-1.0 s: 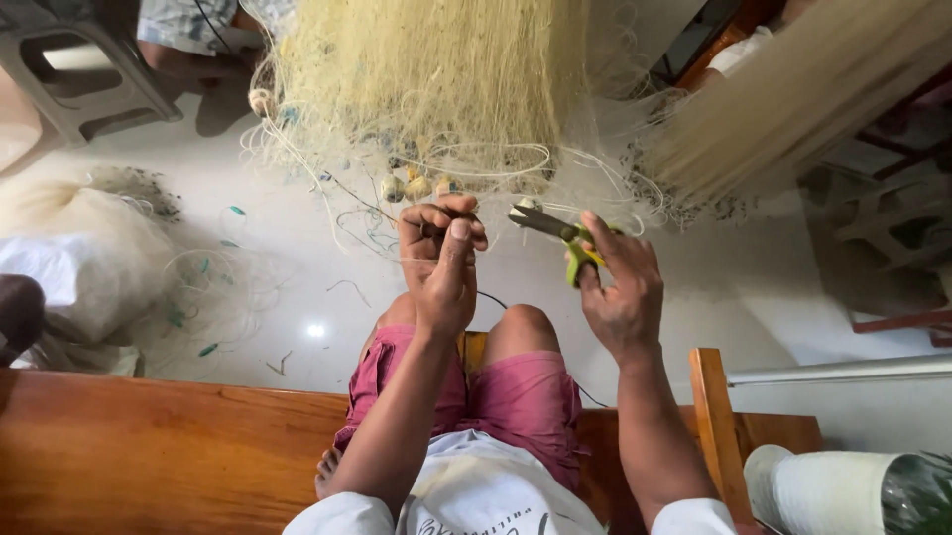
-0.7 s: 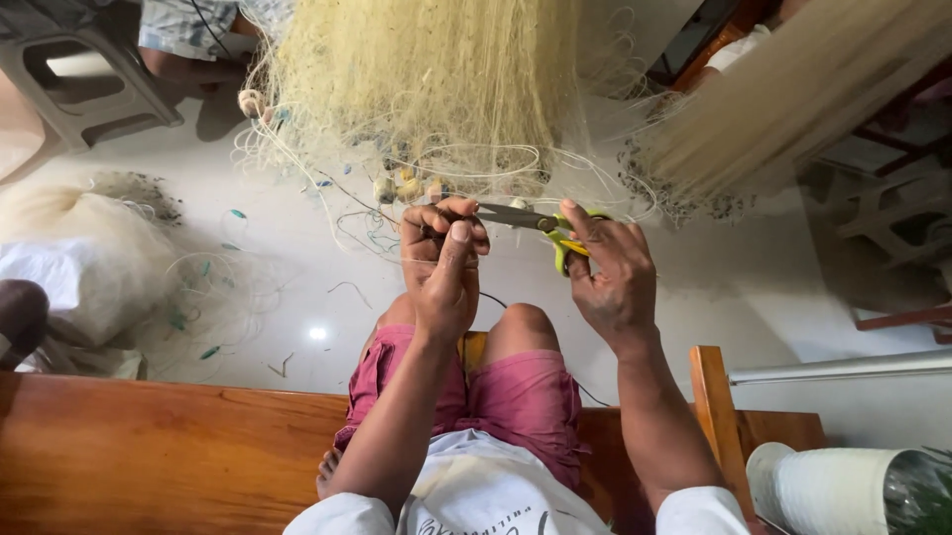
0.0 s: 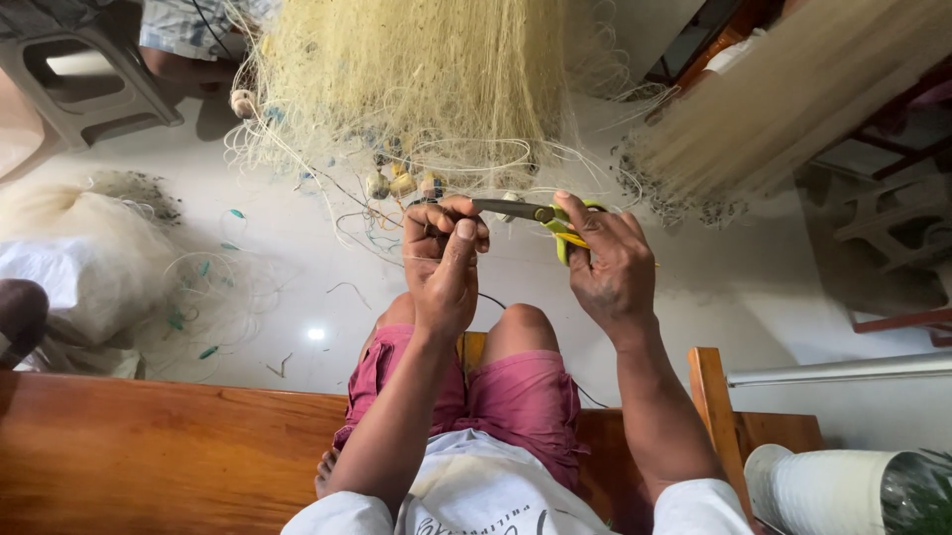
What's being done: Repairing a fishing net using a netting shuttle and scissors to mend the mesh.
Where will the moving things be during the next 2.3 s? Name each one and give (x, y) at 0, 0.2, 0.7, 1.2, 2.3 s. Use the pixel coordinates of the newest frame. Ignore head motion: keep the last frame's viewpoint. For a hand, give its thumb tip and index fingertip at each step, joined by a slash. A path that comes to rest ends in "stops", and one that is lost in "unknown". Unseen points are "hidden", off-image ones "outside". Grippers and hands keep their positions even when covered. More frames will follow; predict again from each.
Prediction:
green-handled scissors: (544, 214) (557, 209) (542, 217) (525, 216) (529, 212)
yellow netting shuttle: (577, 241) (590, 238) (582, 237) (599, 234) (619, 228)
thin fishing net strand: (448, 224) (441, 219) (427, 223) (433, 232) (424, 228)
left hand: (467, 225)/(446, 228) (460, 219)/(441, 222) (446, 226)/(422, 223) (456, 230)/(424, 232) (443, 225)/(408, 226)
right hand: (570, 230)/(560, 194) (569, 231)/(571, 196) (557, 244)/(554, 198) (561, 243)/(537, 194) (590, 229)/(547, 188)

